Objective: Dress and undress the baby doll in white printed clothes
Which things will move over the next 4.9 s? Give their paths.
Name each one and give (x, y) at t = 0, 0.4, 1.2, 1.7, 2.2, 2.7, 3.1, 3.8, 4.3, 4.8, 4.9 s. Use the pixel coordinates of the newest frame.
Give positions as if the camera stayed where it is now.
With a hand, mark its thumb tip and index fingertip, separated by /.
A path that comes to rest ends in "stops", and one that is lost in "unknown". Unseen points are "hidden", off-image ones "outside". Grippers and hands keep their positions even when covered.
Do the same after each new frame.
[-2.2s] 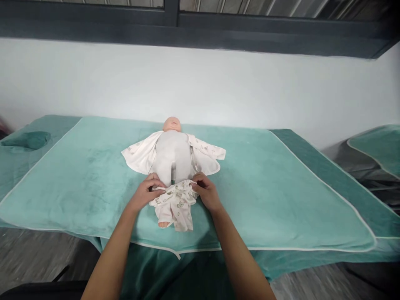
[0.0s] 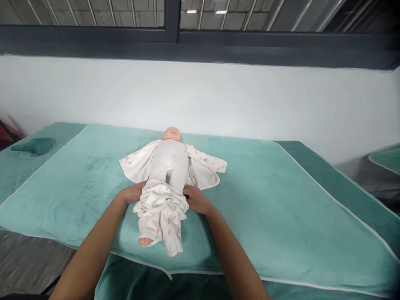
white printed baby pants: (162, 213) (163, 213) (171, 210) (170, 212) (168, 213) (168, 210) (170, 203) stops
left hand: (156, 200)/(156, 194) (157, 202)/(156, 196) (147, 178)/(150, 186) (152, 189)/(150, 187) (152, 186)/(149, 185) (154, 177)/(151, 180) (155, 158)/(152, 163) (159, 162)/(163, 164) (160, 161)/(162, 157) (159, 159)/(163, 160) (159, 159)/(164, 160)
right hand: (178, 198)/(173, 202) (177, 192)/(171, 194) (194, 182)/(192, 178) (191, 185)/(190, 180) (184, 188)/(190, 188) (185, 175)/(190, 177) (185, 157)/(190, 160) (186, 174)/(186, 173) (185, 165)/(191, 168) (185, 170)/(187, 169) (185, 173)/(186, 170)

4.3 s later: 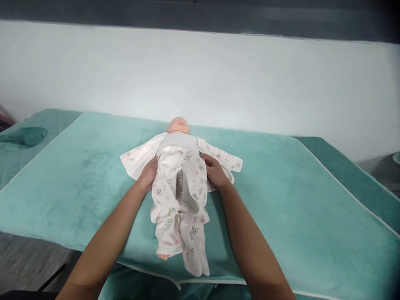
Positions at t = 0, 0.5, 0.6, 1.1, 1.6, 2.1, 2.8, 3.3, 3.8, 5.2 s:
left hand: (167, 159)/(169, 154) (166, 157)/(170, 157) (166, 157)/(170, 157) (166, 159)/(168, 153) (166, 157)/(170, 153) (166, 155)/(169, 152) (165, 156)/(165, 159) (169, 156)/(172, 154) (159, 154)/(157, 164) (164, 144)/(164, 144)
right hand: (197, 164)/(203, 167) (197, 170)/(198, 168) (197, 174)/(197, 170) (196, 174)/(191, 168) (200, 173)/(192, 172) (195, 170)/(191, 168) (193, 168)/(189, 167) (193, 170)/(190, 169) (194, 166)/(189, 165) (189, 143)/(191, 146)

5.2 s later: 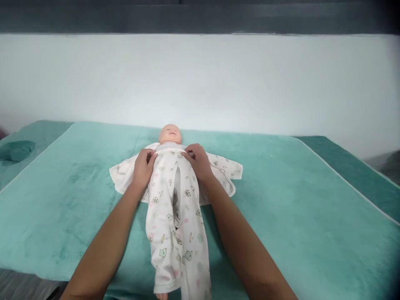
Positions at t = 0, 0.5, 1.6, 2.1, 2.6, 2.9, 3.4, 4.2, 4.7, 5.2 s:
white printed baby pants: (176, 218) (175, 214) (175, 213) (178, 211) (176, 212) (177, 212) (179, 213) (178, 212) (173, 215) (174, 217)
left hand: (156, 155)/(156, 155) (157, 147)/(154, 150) (152, 180)/(152, 178) (159, 178)/(161, 170) (156, 176)/(159, 172) (159, 180)/(161, 176) (159, 180)/(162, 176) (155, 173)/(161, 170) (160, 174)/(158, 164) (155, 171)/(158, 169)
right hand: (183, 153)/(185, 155) (180, 146)/(182, 148) (190, 175)/(187, 174) (187, 170)/(186, 165) (185, 167)/(183, 164) (186, 167)/(187, 166) (191, 162)/(187, 164) (183, 171)/(181, 160) unknown

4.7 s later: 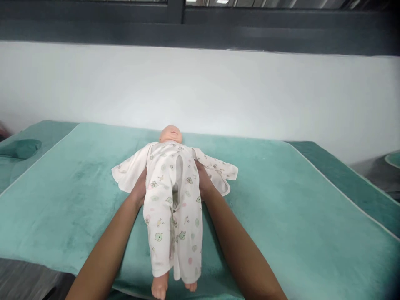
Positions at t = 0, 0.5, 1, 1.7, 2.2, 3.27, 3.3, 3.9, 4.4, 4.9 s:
left hand: (163, 170)/(161, 162) (159, 168)/(161, 167) (158, 167)/(161, 163) (154, 167)/(160, 161) (153, 164)/(153, 157) (152, 155)/(155, 151) (153, 155)/(156, 151) (155, 151)/(152, 152) (146, 198)/(148, 192) (172, 270)/(174, 256)

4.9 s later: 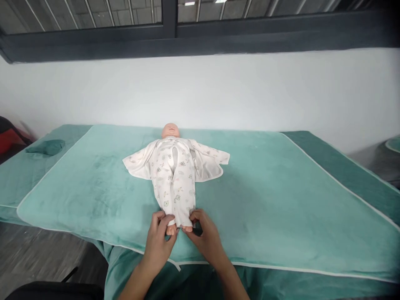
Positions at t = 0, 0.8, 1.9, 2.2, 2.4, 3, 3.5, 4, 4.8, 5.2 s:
white printed baby pants: (174, 183) (173, 187) (169, 184) (171, 184) (171, 184) (168, 192) stops
left hand: (173, 229)/(175, 218) (160, 239)/(167, 244) (158, 178)/(160, 178) (163, 183)/(165, 178) (161, 179)/(162, 176) (147, 184)/(152, 186) (137, 168)/(132, 164) (133, 167)/(129, 163) (133, 169)/(130, 165) (134, 163)/(134, 159)
right hand: (186, 227)/(191, 225) (203, 240)/(211, 255) (178, 183)/(177, 180) (183, 184)/(178, 185) (182, 184)/(178, 185) (189, 193)/(185, 195) (209, 162)/(213, 160) (214, 153)/(212, 160) (172, 139)/(172, 144) (170, 144)/(171, 148)

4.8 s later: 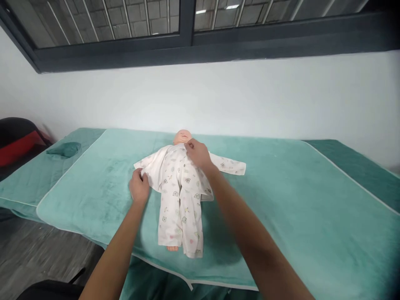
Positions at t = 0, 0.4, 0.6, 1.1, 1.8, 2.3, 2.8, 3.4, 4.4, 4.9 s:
left hand: (144, 174)/(142, 169) (147, 169)/(147, 164) (174, 169)/(179, 165) (170, 187)/(175, 181) (160, 193)/(161, 195) (178, 146)/(181, 147) (183, 145)/(184, 147) (182, 141)/(183, 145) stops
right hand: (186, 145)/(186, 151) (184, 151)/(184, 155) (184, 151)/(181, 148) (180, 158)/(174, 159) (187, 157)/(184, 156) (185, 149)/(189, 150) (188, 149)/(189, 153) (186, 141)/(185, 144) (183, 147)/(181, 146) (183, 148)/(178, 149)

